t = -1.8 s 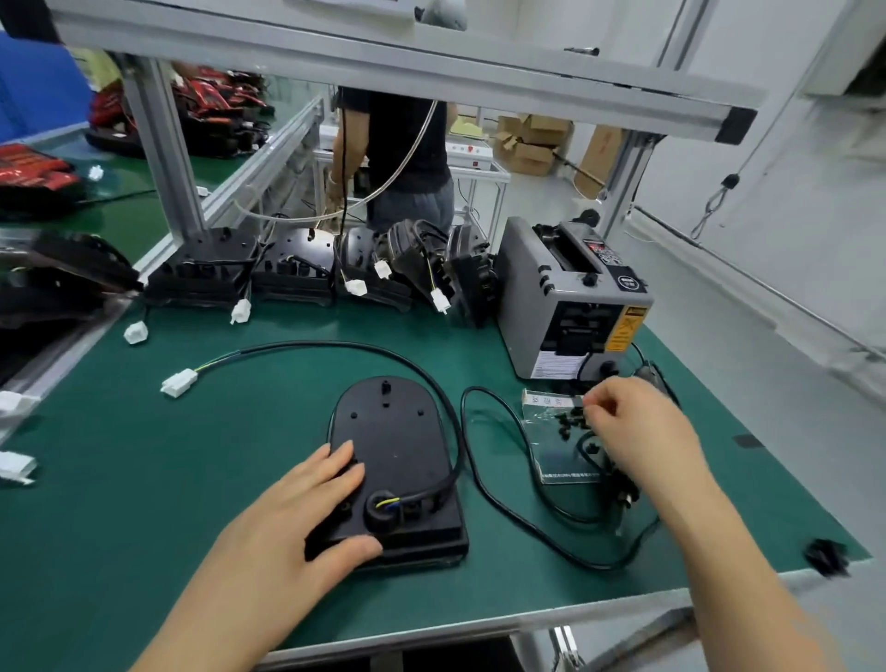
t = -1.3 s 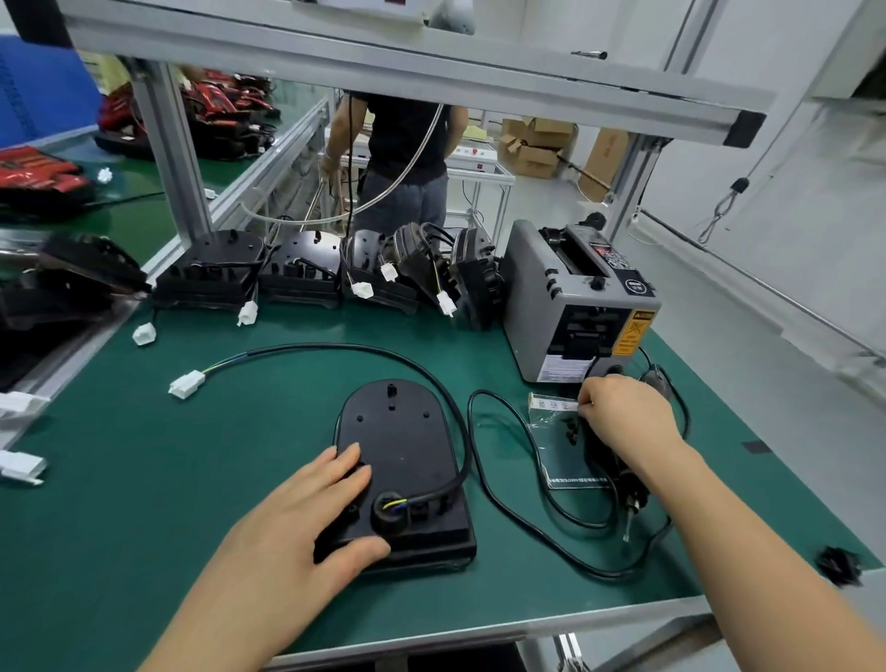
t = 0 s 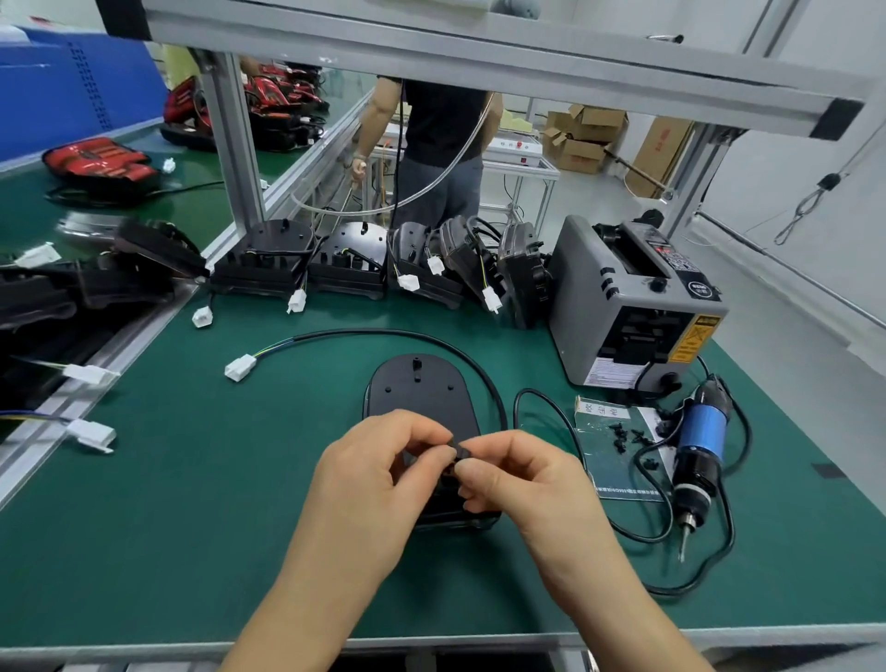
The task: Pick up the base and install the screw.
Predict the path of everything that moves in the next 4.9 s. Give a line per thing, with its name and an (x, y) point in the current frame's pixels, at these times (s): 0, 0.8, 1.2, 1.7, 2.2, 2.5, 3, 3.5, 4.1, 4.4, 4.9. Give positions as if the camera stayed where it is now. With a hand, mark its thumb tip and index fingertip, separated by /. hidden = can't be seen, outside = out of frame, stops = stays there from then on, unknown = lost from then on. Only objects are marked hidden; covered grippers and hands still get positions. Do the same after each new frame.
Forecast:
small black cable clamp: (460, 452) (460, 448) (459, 470) (455, 459) (447, 466) (448, 465) (446, 463) stops
left hand: (448, 452)/(453, 449) (443, 448)/(444, 455) (443, 473)/(436, 455) (441, 475)/(443, 474) (445, 478)/(442, 457) (445, 473)/(442, 462) (456, 472)/(453, 465) stops
right hand: (456, 470)/(452, 458) (456, 458)/(453, 463) (463, 477)/(463, 474) (447, 474)/(467, 480) (457, 468)/(453, 462) (464, 455)/(464, 451) (464, 457)/(463, 450) (455, 464)/(454, 455) (625, 410)/(630, 432) (637, 421)/(635, 432) (546, 405)/(554, 421)

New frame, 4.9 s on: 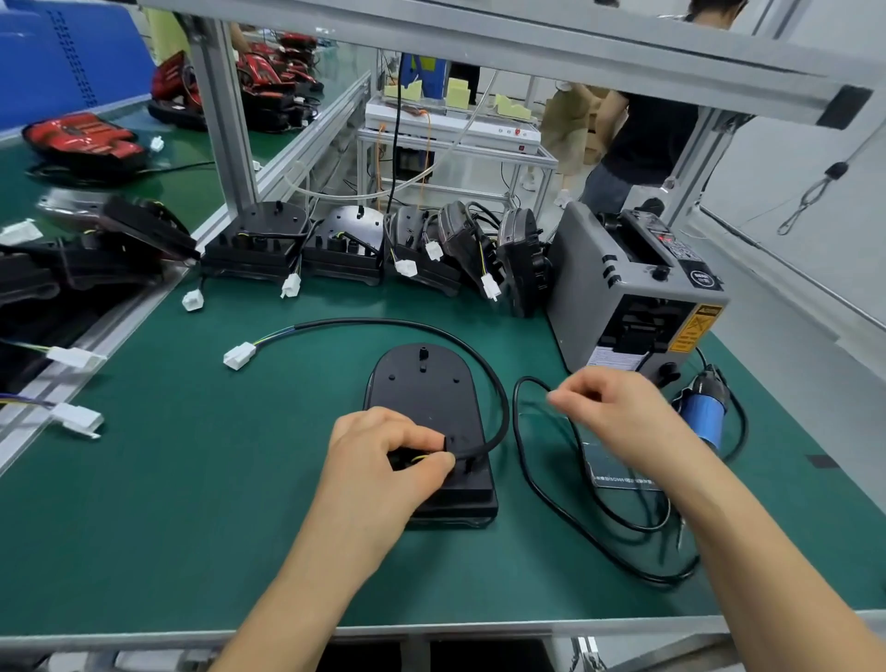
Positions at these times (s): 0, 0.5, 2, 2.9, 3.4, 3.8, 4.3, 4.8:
blue and black electric screwdriver: (700, 427) (700, 427) (700, 427) (700, 427) (700, 427) (700, 427) (700, 427) (697, 445)
small black cable clamp: (451, 448) (450, 445) (446, 455) (443, 462) (443, 464) hidden hidden hidden
small black screw: (548, 396) (453, 438) (443, 445) (449, 454) (442, 455) hidden hidden hidden
left hand: (449, 458)/(451, 453) (451, 458)/(451, 453) (450, 465)/(444, 464) (432, 470)/(436, 472) (434, 472)/(434, 470) (458, 468)/(441, 456) (449, 473)/(444, 470) (451, 474)/(445, 477)
right hand: (546, 393)/(554, 409) (445, 433)/(463, 448) (436, 439)/(454, 449) (444, 452)/(457, 459) (431, 451)/(451, 458) (432, 451)/(446, 446) (436, 444)/(442, 447) (678, 393)/(720, 418)

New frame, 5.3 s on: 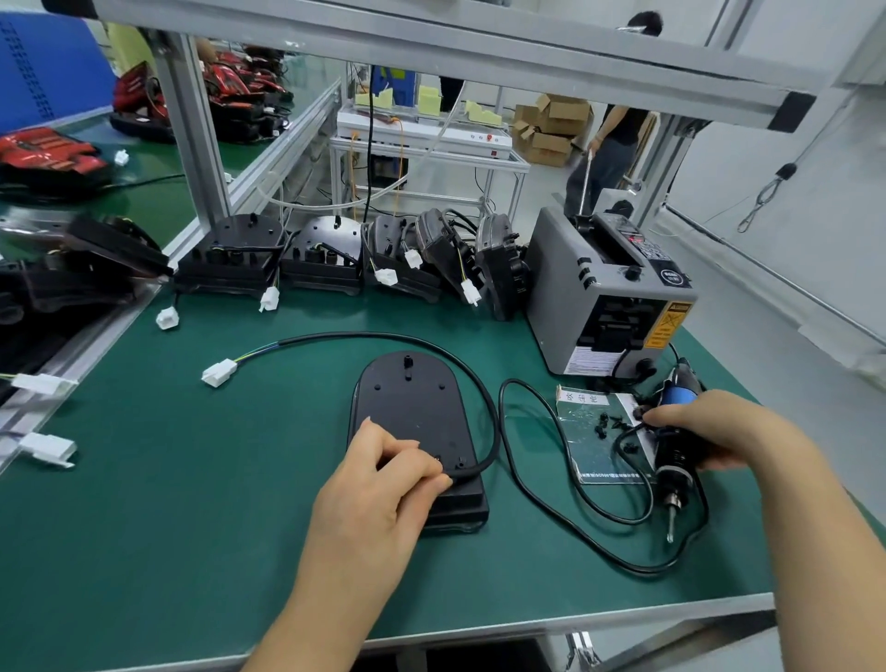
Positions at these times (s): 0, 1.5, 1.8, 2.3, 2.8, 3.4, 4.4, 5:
blue and black electric screwdriver: (677, 432) (537, 267) (497, 260) (480, 262) (459, 257) (454, 259) (499, 259) (708, 406)
left hand: (440, 481)/(435, 485) (442, 477)/(434, 482) (438, 477)/(431, 479) (437, 476)/(429, 479) (434, 478)/(428, 480) (444, 485)/(419, 463) (447, 483)/(427, 458) (449, 497)/(449, 480)
right hand: (639, 417)/(679, 433) (528, 222)/(535, 226) (476, 224)/(491, 223) (459, 229)/(475, 224) (435, 230)/(453, 222) (428, 239)/(441, 219) (468, 234)/(486, 222) (706, 346)/(698, 373)

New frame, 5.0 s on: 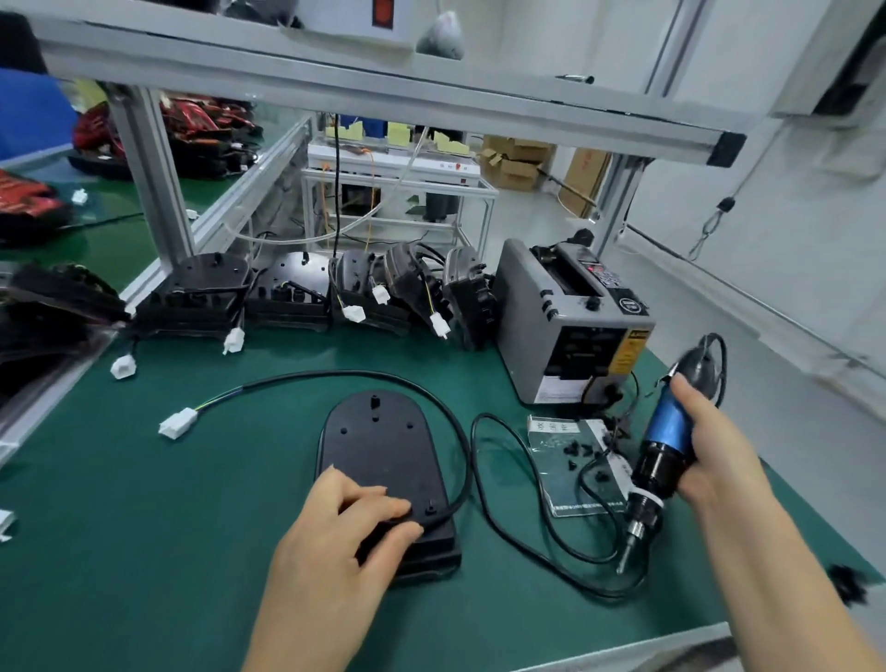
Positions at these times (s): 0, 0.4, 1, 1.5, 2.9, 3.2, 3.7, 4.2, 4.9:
blue and black electric screwdriver: (669, 436) (655, 442) (647, 455) (653, 459) (656, 452) stops
small piece of black tape: hidden hidden hidden hidden hidden hidden (542, 371) (377, 452) (344, 474)
left hand: (420, 545)/(419, 528) (420, 546)/(419, 527) (418, 538)/(420, 524) (429, 530)/(418, 516) (419, 533)/(418, 520) (421, 536)/(418, 520) (414, 519)/(415, 509) (328, 475)/(339, 443) (319, 483)/(320, 439)
right hand: (665, 373)/(660, 400) (646, 394)/(651, 418) (639, 423)/(657, 448) (640, 422)/(677, 421) (592, 351)/(592, 362) (596, 350)/(595, 359) (548, 364)/(546, 379) (380, 441)/(405, 455) (337, 464)/(354, 474)

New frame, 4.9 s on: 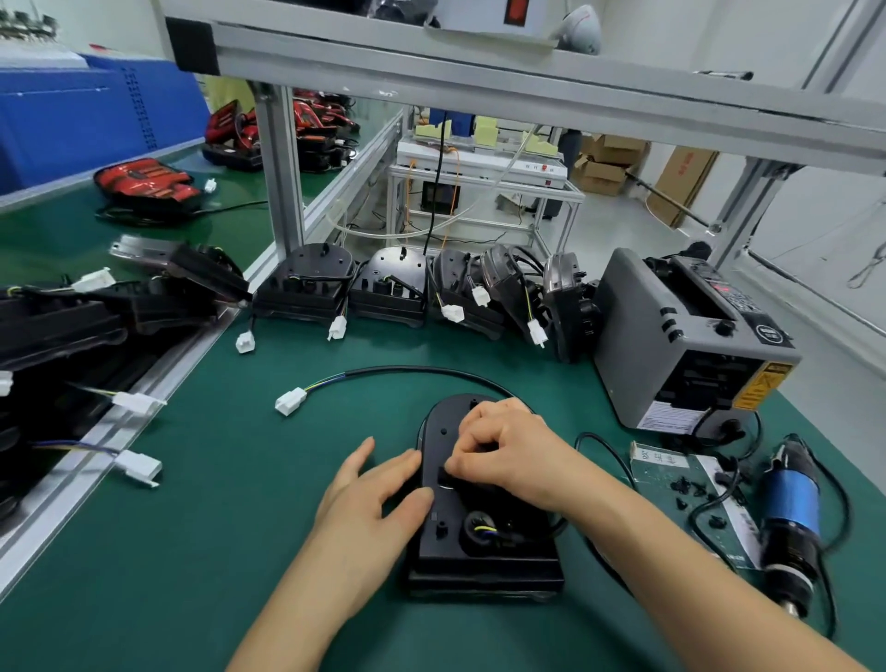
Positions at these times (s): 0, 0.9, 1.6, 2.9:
left hand: (420, 481)/(421, 437) (422, 525)/(449, 499) (388, 511)/(431, 483) (326, 396)/(328, 399)
right hand: (440, 465)/(460, 479) (437, 465)/(456, 473) (466, 454)/(454, 457) (549, 491)/(560, 534)

